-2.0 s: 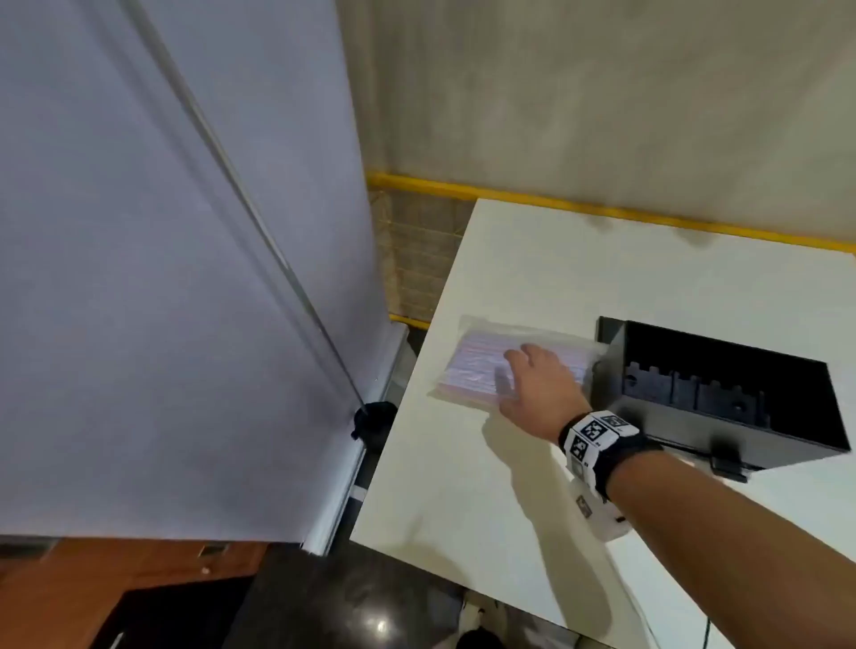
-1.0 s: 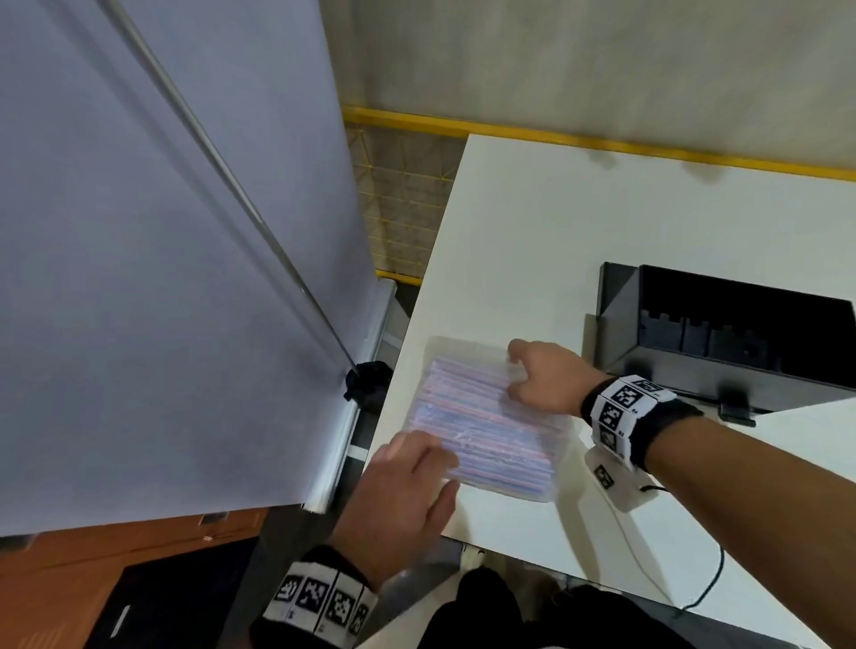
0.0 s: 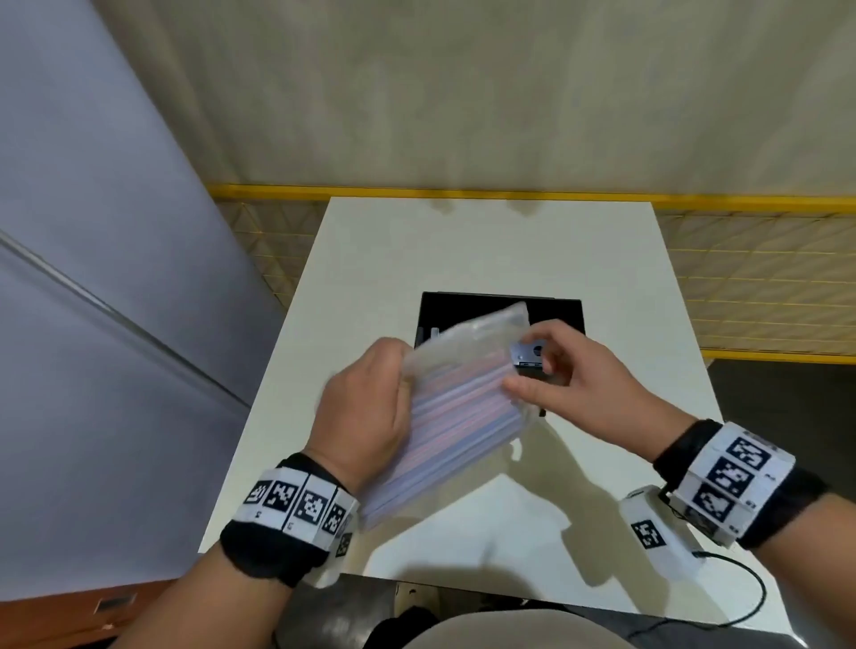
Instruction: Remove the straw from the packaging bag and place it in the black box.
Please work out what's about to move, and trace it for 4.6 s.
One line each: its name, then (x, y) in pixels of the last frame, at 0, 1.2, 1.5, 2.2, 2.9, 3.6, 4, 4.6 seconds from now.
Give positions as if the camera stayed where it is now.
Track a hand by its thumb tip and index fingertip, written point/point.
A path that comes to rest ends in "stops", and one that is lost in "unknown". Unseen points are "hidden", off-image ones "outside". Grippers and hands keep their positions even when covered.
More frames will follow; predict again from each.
clear plastic packaging bag: (455, 408) (480, 267) (462, 252) (480, 313) (504, 317) (426, 288) (525, 217) (511, 254)
bundle of pink and blue straws: (448, 431) (493, 287) (475, 267) (479, 330) (503, 347) (401, 318) (518, 263) (538, 261)
left hand: (401, 371)/(405, 376) (487, 310)/(481, 271) (461, 287)/(453, 254) (483, 240)/(453, 251) (385, 260)/(375, 260) (413, 215)/(397, 236) (496, 149)/(456, 155) (463, 274)/(454, 234)
right hand: (509, 382)/(517, 351) (482, 298)/(497, 245) (473, 274)/(494, 229) (493, 224)/(494, 227) (551, 230)/(557, 247) (600, 353)/(644, 363) (530, 264)/(509, 255) (529, 283)/(549, 237)

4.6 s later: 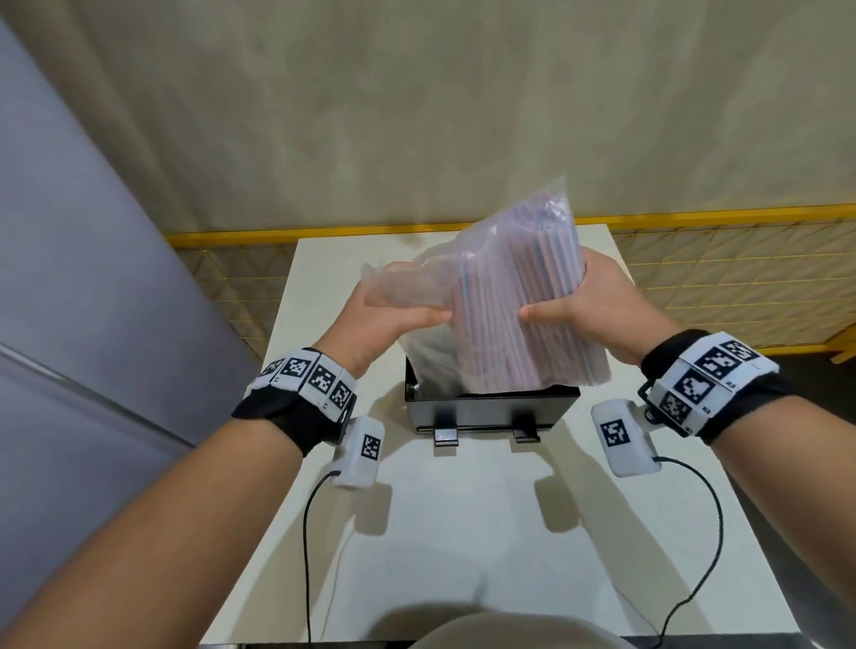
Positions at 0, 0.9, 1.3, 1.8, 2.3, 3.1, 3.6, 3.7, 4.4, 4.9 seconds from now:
clear plastic packaging bag: (498, 292) (485, 292) (482, 297) (471, 295) (470, 297) (480, 311) (480, 311) (478, 308) (479, 314) (491, 308)
bundle of pink and blue straws: (524, 297) (495, 295) (487, 301) (476, 299) (473, 303) (481, 324) (481, 326) (479, 326) (474, 338) (475, 341)
left hand: (454, 316)/(439, 277) (463, 321)/(456, 286) (456, 322)/(446, 292) (441, 313)/(428, 291) (436, 311)/(421, 297) (439, 309)/(424, 291) (433, 307)/(424, 297) (428, 309)/(421, 298) (432, 323)/(420, 325) (436, 331)/(423, 310)
right hand: (517, 319)/(530, 272) (494, 312)/(507, 261) (497, 315)/(501, 271) (495, 305)/(493, 273) (497, 307)/(496, 280) (499, 316)/(500, 293) (497, 323)/(499, 298) (503, 321)/(503, 296) (502, 326)/(503, 301) (516, 320)/(524, 298)

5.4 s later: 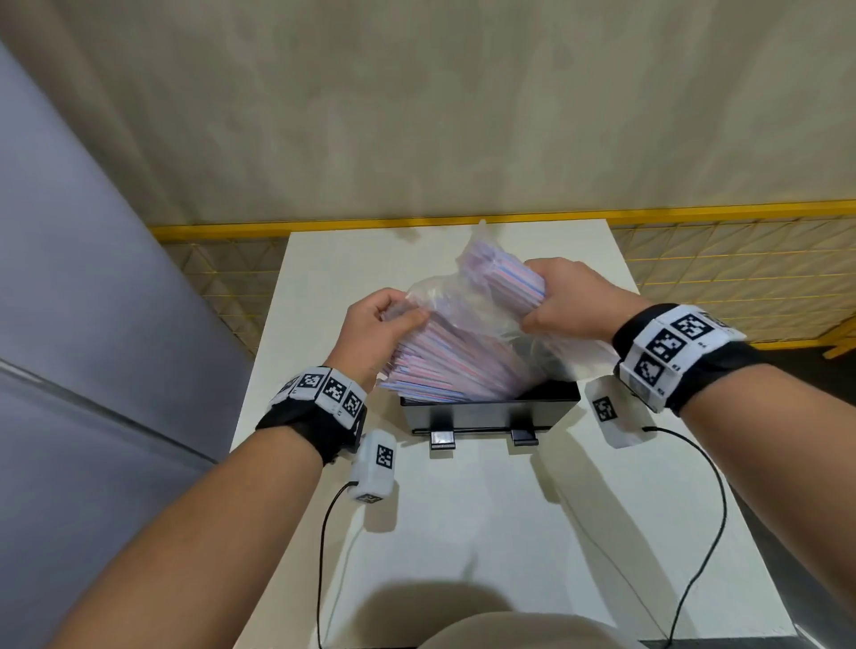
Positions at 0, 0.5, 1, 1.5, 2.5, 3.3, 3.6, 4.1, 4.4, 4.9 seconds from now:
clear plastic packaging bag: (492, 308) (491, 319) (498, 311) (501, 305) (511, 310) (512, 302) (513, 292) (522, 272) (520, 269) (515, 278)
bundle of pink and blue straws: (471, 348) (475, 346) (468, 351) (477, 356) (472, 356) (481, 357) (486, 349) (497, 321) (500, 318) (493, 327)
left hand: (426, 315)/(417, 316) (427, 300)/(427, 299) (426, 316)/(427, 312) (438, 324)/(421, 296) (410, 281)/(434, 302) (434, 317)/(431, 316) (433, 322)/(430, 305) (419, 306)/(427, 307) (413, 298)/(431, 306) (421, 316)/(429, 299)
right hand: (528, 324)/(524, 301) (518, 332)/(524, 314) (531, 321)/(537, 301) (528, 318)/(535, 298) (543, 324)/(552, 303) (528, 326)/(541, 297) (521, 316)/(538, 287) (537, 278)/(548, 253) (527, 273)/(548, 254) (528, 287)/(540, 264)

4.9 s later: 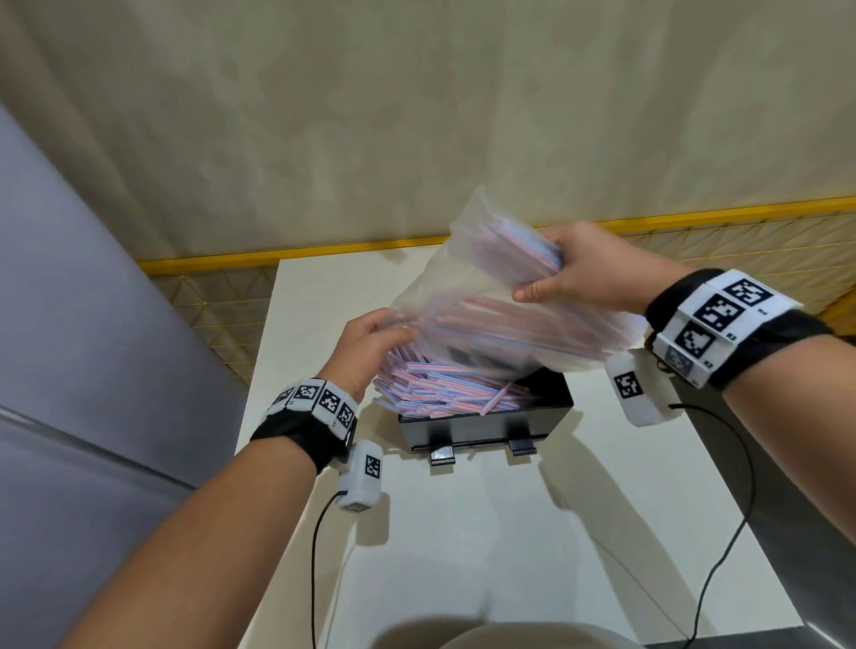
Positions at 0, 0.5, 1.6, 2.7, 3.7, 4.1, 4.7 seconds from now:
clear plastic packaging bag: (502, 292) (498, 293) (476, 339) (468, 337) (491, 327) stops
bundle of pink and blue straws: (484, 340) (481, 344) (458, 367) (455, 367) (481, 356) stops
left hand: (414, 334)/(420, 317) (427, 334)/(423, 310) (413, 335)/(418, 324) (412, 298)/(388, 268) (464, 315)/(459, 295) (476, 309)/(452, 282) (448, 268)/(451, 278)
right hand: (514, 299)/(524, 277) (524, 297)/(532, 276) (509, 373)/(493, 342) (507, 371)/(489, 341) (563, 339)/(571, 320) (583, 345)/(583, 326) (582, 313)/(592, 323)

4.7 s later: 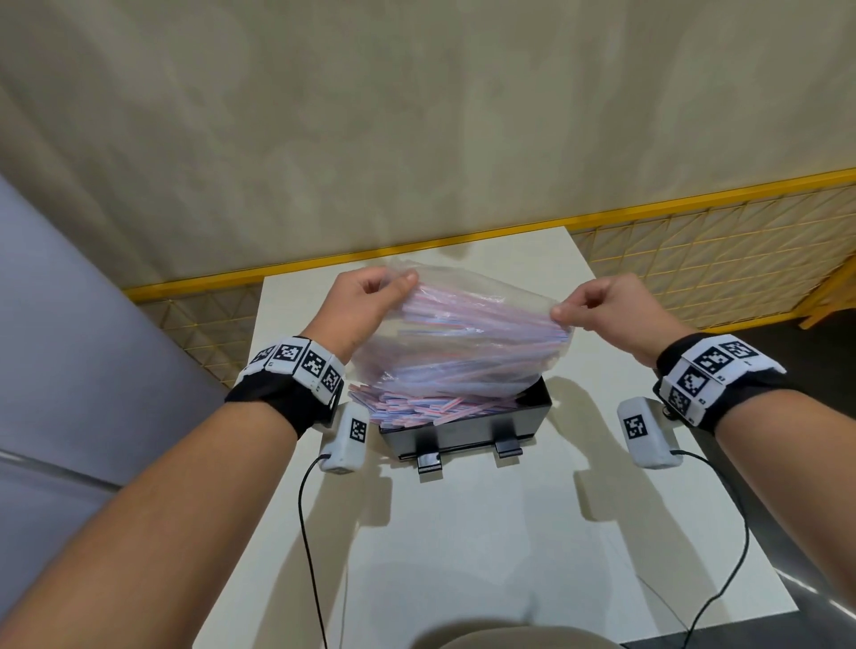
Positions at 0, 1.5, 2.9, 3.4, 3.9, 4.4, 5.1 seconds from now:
bundle of pink and blue straws: (455, 361) (454, 374) (451, 379) (448, 379) (447, 389) stops
left hand: (413, 278)/(418, 288) (451, 316)/(429, 316) (440, 309)/(436, 310) (440, 300)/(421, 315) (440, 347)/(424, 346) (433, 318)/(418, 328) (431, 326)/(413, 330)
right hand: (551, 313)/(562, 322) (536, 332)/(549, 339) (520, 362)/(538, 358) (524, 362)/(520, 349) (520, 368)/(522, 370) (531, 363)/(510, 363) (517, 374)/(512, 364)

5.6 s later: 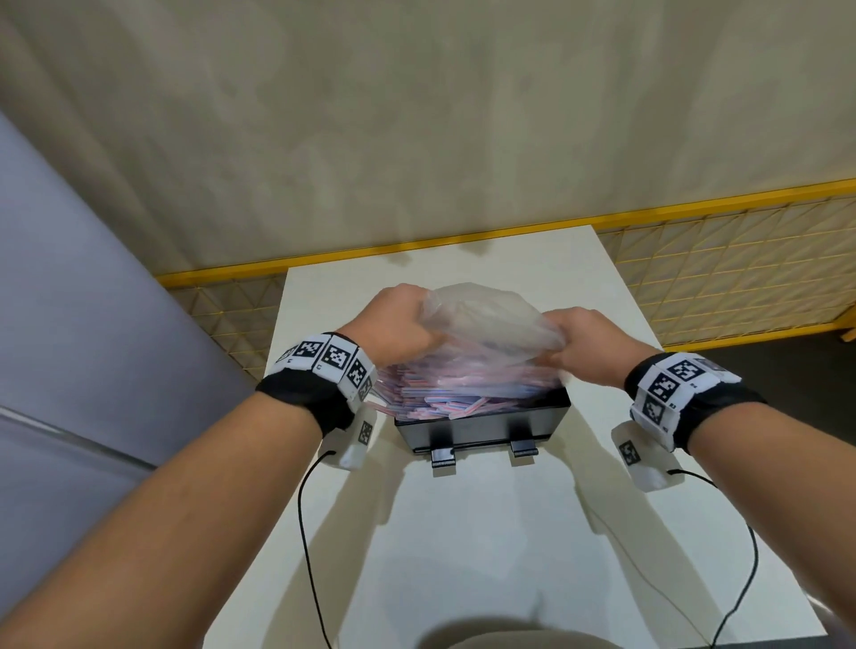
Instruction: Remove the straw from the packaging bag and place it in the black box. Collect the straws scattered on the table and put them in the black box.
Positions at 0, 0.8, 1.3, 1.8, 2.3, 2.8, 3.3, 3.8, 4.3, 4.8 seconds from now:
clear plastic packaging bag: (481, 337) (481, 348) (475, 341) (465, 330) (463, 323) (475, 319) (475, 321) (397, 264) (466, 308) (492, 296)
left hand: (449, 335)/(441, 330) (452, 321)/(427, 322) (441, 332)/(427, 331) (436, 316)/(412, 321) (432, 306)/(410, 290) (431, 329)/(420, 323) (430, 327)/(421, 312) (461, 320)/(456, 294) (290, 392)/(278, 362) (370, 507)/(330, 437)
right hand: (541, 363)/(538, 353) (555, 361)/(536, 359) (517, 368)/(526, 361) (509, 344)/(523, 350) (513, 343)/(516, 350) (519, 351)/(519, 353) (523, 346)/(524, 347) (424, 309)/(433, 315) (508, 333)/(516, 341) (514, 335)/(533, 319)

